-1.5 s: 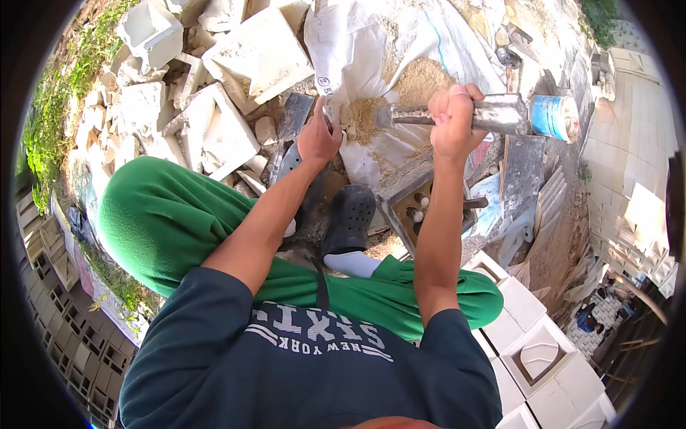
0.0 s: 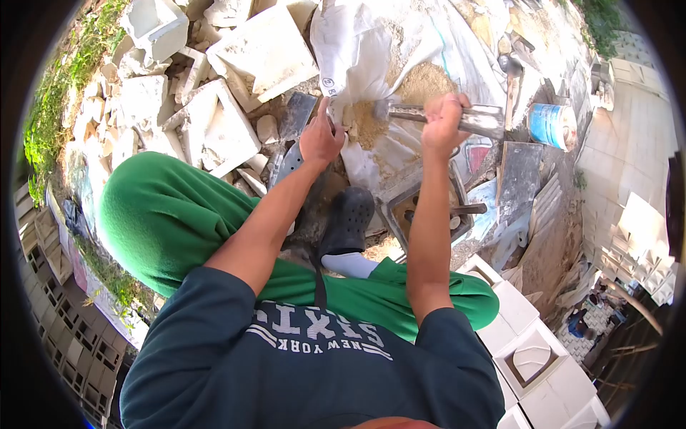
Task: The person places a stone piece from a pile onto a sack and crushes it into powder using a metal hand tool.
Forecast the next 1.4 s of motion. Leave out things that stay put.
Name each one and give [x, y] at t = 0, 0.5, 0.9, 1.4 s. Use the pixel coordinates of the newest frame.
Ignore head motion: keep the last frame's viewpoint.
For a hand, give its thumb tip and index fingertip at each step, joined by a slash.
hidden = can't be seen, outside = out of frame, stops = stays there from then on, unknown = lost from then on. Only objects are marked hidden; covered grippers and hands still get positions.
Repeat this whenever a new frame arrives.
long metal pounding tool: [443, 116] [426, 126] [441, 135] [432, 135]
right hand: [446, 93]/[444, 112] [429, 105]/[427, 125] [453, 116]/[452, 133] [442, 118]/[441, 135]

